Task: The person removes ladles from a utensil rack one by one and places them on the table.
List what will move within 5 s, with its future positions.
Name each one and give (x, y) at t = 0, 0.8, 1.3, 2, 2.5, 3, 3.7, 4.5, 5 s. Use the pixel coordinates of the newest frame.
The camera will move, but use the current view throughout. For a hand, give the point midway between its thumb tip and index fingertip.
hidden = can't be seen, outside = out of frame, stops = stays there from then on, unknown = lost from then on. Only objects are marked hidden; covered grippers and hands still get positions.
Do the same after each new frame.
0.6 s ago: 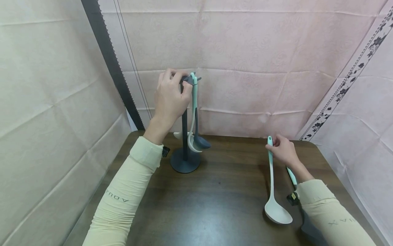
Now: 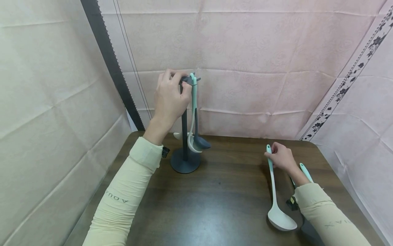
right hand: (267, 154) (264, 162) (262, 164) stops

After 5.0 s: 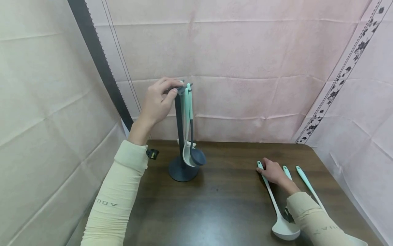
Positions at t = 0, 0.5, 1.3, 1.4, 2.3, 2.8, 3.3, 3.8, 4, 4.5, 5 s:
white ladle with mint handle: (187, 128) (187, 128) (187, 128) (187, 128) (187, 128) (187, 128) (188, 130) (189, 130) (190, 129) (194, 130) (195, 132)
left hand: (178, 86) (179, 87) (185, 86) (186, 85) (188, 88) stops
right hand: (259, 168) (259, 168) (235, 138) (228, 134) (194, 108) (192, 95) (189, 94) (189, 98) (190, 98) (192, 97) (194, 97)

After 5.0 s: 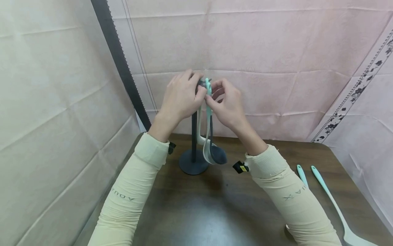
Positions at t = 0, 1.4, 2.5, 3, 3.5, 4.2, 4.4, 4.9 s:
white ladle with mint handle: (208, 126) (210, 129) (213, 146) (220, 147) (226, 148) (234, 151) (237, 152) (245, 154)
right hand: (207, 91) (212, 97) (210, 108) (213, 109) (219, 108) (229, 109) (233, 109) (241, 112)

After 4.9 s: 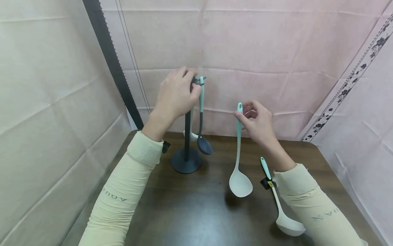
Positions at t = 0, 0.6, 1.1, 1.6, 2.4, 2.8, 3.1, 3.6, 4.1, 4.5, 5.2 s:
white ladle with mint handle: (238, 153) (245, 156) (247, 158) (252, 165) (255, 173) (255, 177) (256, 180) (256, 185) (257, 189) (257, 190) (256, 192)
right hand: (235, 111) (244, 113) (245, 115) (250, 121) (252, 130) (252, 135) (252, 139) (251, 144) (250, 148) (249, 150) (247, 156)

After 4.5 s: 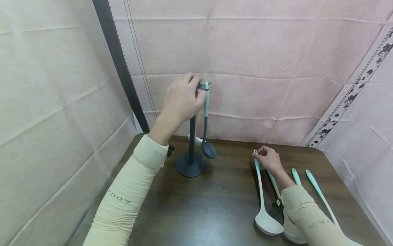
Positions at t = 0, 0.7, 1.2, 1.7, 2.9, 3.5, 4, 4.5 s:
white ladle with mint handle: (262, 195) (259, 197) (259, 198) (259, 198) (264, 202) stops
right hand: (254, 154) (252, 160) (251, 163) (250, 164) (254, 144) (247, 130) (245, 125) (242, 121)

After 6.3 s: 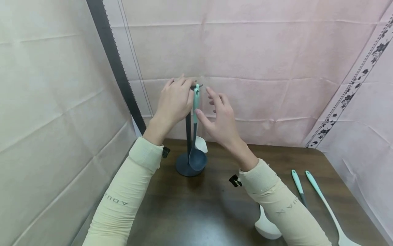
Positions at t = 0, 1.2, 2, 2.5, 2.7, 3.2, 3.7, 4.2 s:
dark gray ladle with mint handle: (195, 131) (198, 132) (207, 136) (208, 135) stops

